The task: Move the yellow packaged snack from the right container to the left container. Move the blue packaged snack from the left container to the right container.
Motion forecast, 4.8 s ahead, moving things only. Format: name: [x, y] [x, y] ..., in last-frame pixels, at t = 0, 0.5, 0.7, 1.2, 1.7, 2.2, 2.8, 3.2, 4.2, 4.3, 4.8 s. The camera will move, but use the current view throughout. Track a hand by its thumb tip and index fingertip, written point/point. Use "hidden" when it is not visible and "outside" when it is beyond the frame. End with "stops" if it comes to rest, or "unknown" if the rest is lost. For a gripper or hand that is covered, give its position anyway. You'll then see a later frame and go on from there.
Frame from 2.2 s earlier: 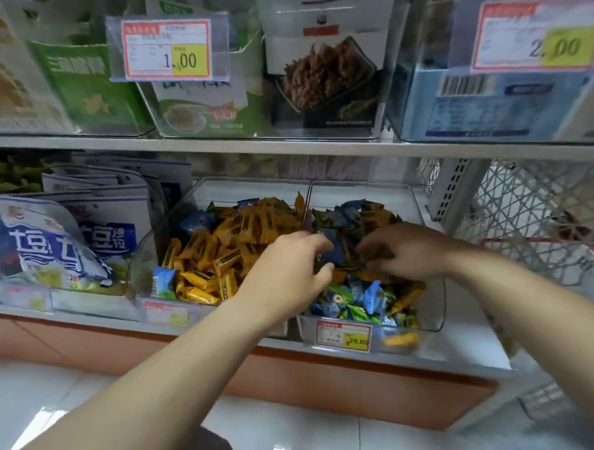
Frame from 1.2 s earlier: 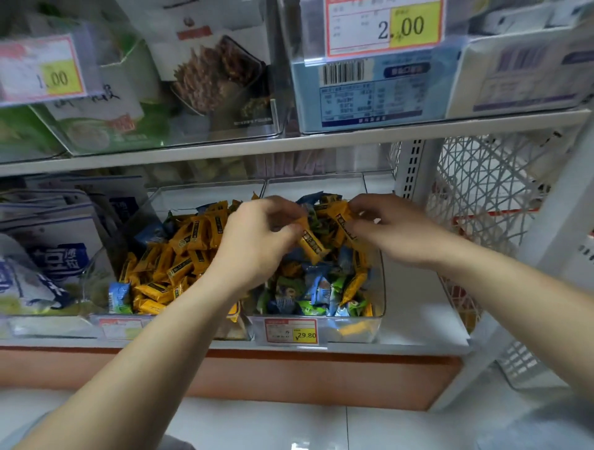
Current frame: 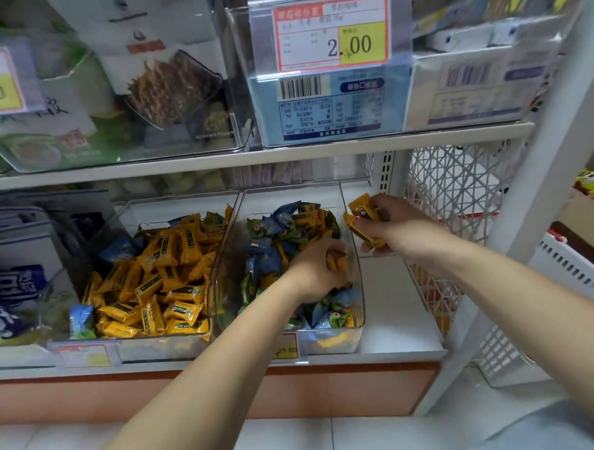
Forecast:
bunch of yellow snack packets: [365, 221] [255, 235] [179, 229] [151, 243] hidden hidden hidden hidden hidden hidden hidden
yellow snack packet: [340, 265] [197, 255] [145, 246] hidden hidden hidden hidden hidden hidden hidden hidden
small blue snack packet: [82, 321] [82, 321] [82, 321] [87, 318] [92, 315] [88, 317] [71, 288] [52, 293] [59, 270] [64, 265] [150, 251]
bunch of blue snack packets: [118, 251] [118, 251] [118, 251] [118, 251] [118, 251] [118, 251] [118, 251] [117, 247] [109, 229] [114, 231] [167, 242]
left hand: [349, 278]/[346, 249] [223, 261]/[212, 233] [170, 254]/[165, 229] [134, 260]/[119, 225] [88, 309]/[64, 265] [80, 338]/[48, 283] [61, 301]/[49, 272] [48, 300]/[30, 281] [55, 272]/[36, 258] [58, 263]/[43, 248] [159, 260]/[146, 238]
right hand: [352, 219]/[353, 213] [238, 244]/[244, 227] [168, 238]/[170, 223] [151, 244]/[153, 207] [102, 267]/[101, 236] [82, 310]/[89, 288] [58, 284]/[46, 282] [98, 269]/[122, 232] [109, 220]/[115, 204] [115, 222]/[124, 207] [164, 240]/[163, 223]

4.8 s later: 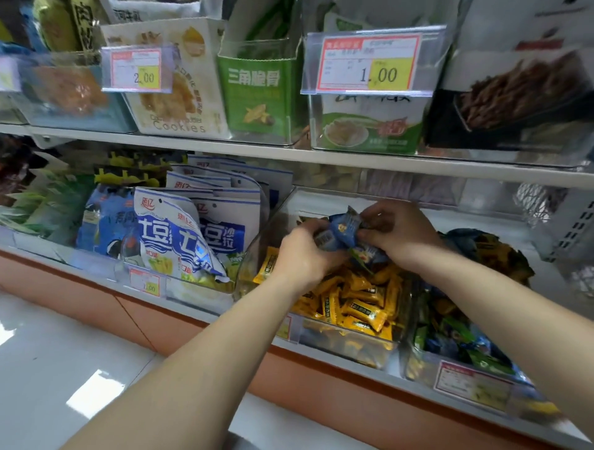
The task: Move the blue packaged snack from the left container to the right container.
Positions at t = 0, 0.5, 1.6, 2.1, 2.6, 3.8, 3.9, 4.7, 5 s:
small blue snack packet: [326, 239] [365, 230] [468, 267] hidden hidden hidden hidden hidden hidden
bunch of blue snack packets: [355, 237] [437, 248] [468, 318] [530, 328] [530, 328] hidden hidden hidden hidden
yellow snack packet: hidden hidden [507, 251] [476, 251] [528, 247] hidden hidden hidden hidden
bunch of yellow snack packets: hidden hidden hidden hidden hidden [520, 269] [520, 269] [519, 269] [505, 263]
left hand: [350, 253]/[334, 227] [369, 240]/[364, 214] [476, 275]/[475, 243] [498, 330]/[466, 303] [496, 270]/[487, 245] [400, 229]/[385, 203] [452, 236]/[444, 214] [532, 311]/[513, 292] [512, 271]/[506, 259]
right hand: [354, 234]/[357, 218] [439, 238]/[450, 223] [477, 329]/[461, 310] [479, 278]/[459, 230] [518, 250]/[512, 238] [532, 253]/[527, 256] [546, 256]/[540, 246] [570, 280]/[554, 251] [559, 279]/[549, 253]

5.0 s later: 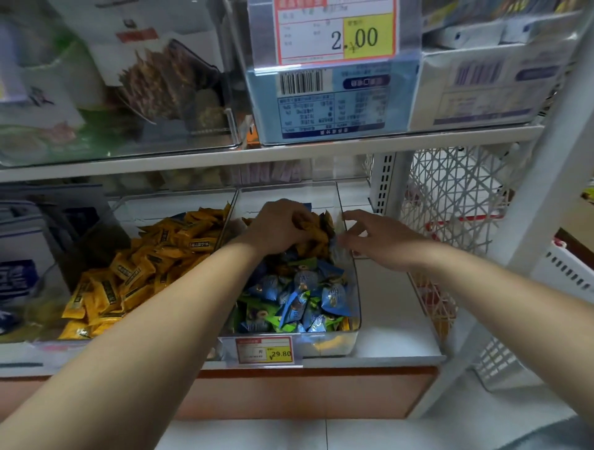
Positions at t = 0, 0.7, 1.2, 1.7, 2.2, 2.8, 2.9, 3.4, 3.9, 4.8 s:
bunch of yellow snack packets: [313, 228] [310, 215] [341, 209] [329, 218] [211, 225] [181, 232] hidden hidden hidden hidden
bunch of blue and green snack packets: hidden hidden hidden hidden hidden hidden [156, 221] [156, 221] [176, 222] [144, 245]
left hand: [316, 234]/[313, 225] [298, 212]/[294, 208] [294, 238]/[295, 235] [294, 261]/[290, 254] [152, 237]/[147, 231] [168, 237]/[166, 206] [185, 251]/[187, 217] [160, 227]/[164, 224] [183, 231]/[185, 221] [140, 235]/[158, 228]
right hand: [334, 234]/[339, 212] [298, 230]/[293, 191] [330, 224]/[323, 201] [322, 229]/[312, 207] [197, 233]/[196, 205] [180, 257]/[187, 222] [174, 270]/[186, 225] [146, 272]/[149, 235] [148, 269]/[166, 235] [167, 241]/[163, 229]

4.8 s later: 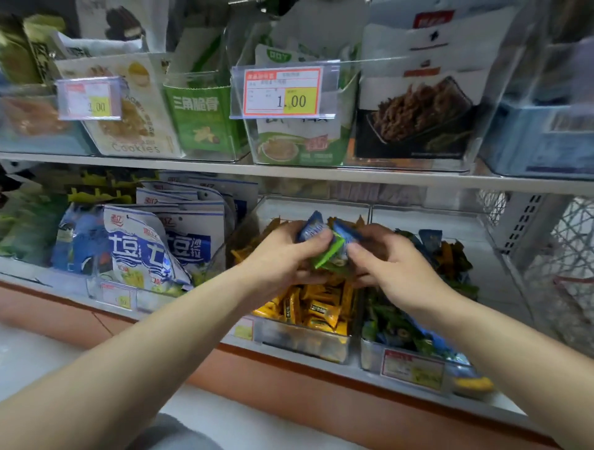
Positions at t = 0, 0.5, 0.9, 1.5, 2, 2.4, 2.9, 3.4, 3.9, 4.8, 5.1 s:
bunch of blue and green snack packets: [329, 243] [430, 289] [424, 325] [424, 325] [424, 325] [424, 325] [424, 325] [424, 325] [424, 325] hidden hidden
bunch of yellow snack packets: [450, 256] [450, 256] [450, 256] [450, 256] [468, 238] [496, 245] [490, 253] [497, 255] [471, 236] [435, 253] [445, 236]
yellow snack packet: hidden hidden hidden hidden hidden [450, 257] [453, 261] [451, 237] [443, 223] [413, 228] [412, 236]
blue and green snack packet: hidden hidden hidden hidden hidden hidden hidden [440, 269] [451, 269] [413, 335] [413, 335]
left hand: [332, 234]/[331, 231] [429, 314]/[418, 279] [436, 277]/[432, 274] [428, 283]/[428, 276] [454, 240]/[460, 239] [454, 270]/[457, 246] [465, 283]/[446, 261] [461, 248]/[461, 237] [454, 229]/[450, 216] [435, 224]/[420, 226] [427, 241]/[422, 234]
right hand: [346, 244]/[339, 232] [449, 275]/[448, 268] [462, 295]/[447, 278] [457, 313]/[449, 310] [489, 244]/[483, 221] [521, 248]/[503, 236] [509, 255]/[496, 244] [511, 252]/[498, 240] [485, 227]/[475, 209] [434, 228]/[420, 233] [443, 241]/[441, 227]

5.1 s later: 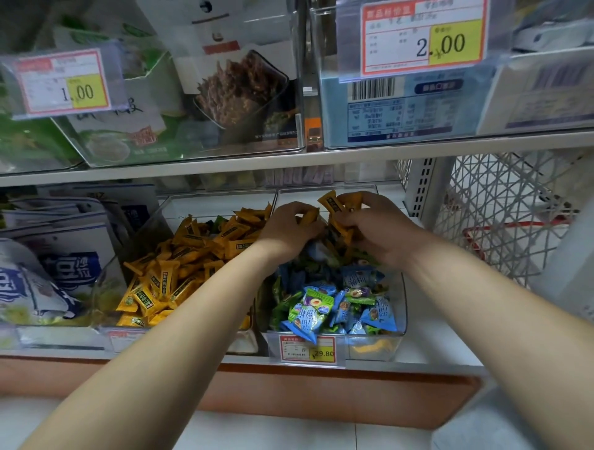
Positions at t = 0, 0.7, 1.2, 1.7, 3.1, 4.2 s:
bunch of yellow snack packets: [342, 212] [241, 226] [216, 241] hidden hidden hidden
yellow snack packet: [309, 216] [215, 213] hidden hidden hidden hidden
bunch of yellow snack packets: hidden hidden [365, 226] [365, 226] [365, 226] [403, 216]
left hand: [322, 219]/[320, 212] [231, 220]/[229, 217] [198, 231]/[178, 201] [269, 275]/[259, 239] [335, 237]/[338, 236] [368, 228]/[366, 213]
right hand: [334, 218]/[332, 203] [234, 235]/[225, 204] [224, 241]/[229, 234] [321, 280]/[313, 264] [379, 238]/[384, 227] [414, 200]/[411, 200]

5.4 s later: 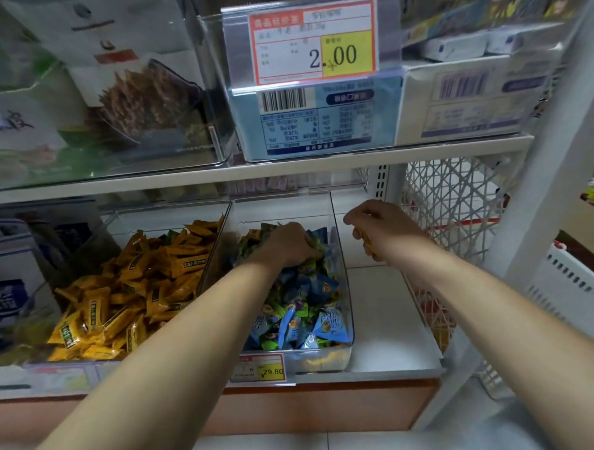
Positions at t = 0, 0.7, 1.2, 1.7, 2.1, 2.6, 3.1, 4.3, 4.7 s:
bunch of yellow snack packets: [369, 243] [354, 227] [367, 226] [364, 230] [360, 230] [348, 226] [367, 221] [312, 230] [209, 243]
left hand: [319, 256]/[308, 255] [315, 214]/[316, 204] [340, 270]/[330, 257] [313, 243]/[314, 233] [310, 258]/[303, 256] [305, 215]/[307, 220] [329, 276]/[329, 274] [290, 226]/[298, 226] [169, 257]/[165, 244]
right hand: [347, 212]/[345, 222] [336, 206]/[327, 211] [339, 222]/[344, 216] [337, 227]/[342, 220] [332, 229]/[337, 220] [325, 217]/[320, 210] [339, 222]/[349, 213] [287, 206]/[293, 219] [162, 251]/[186, 257]

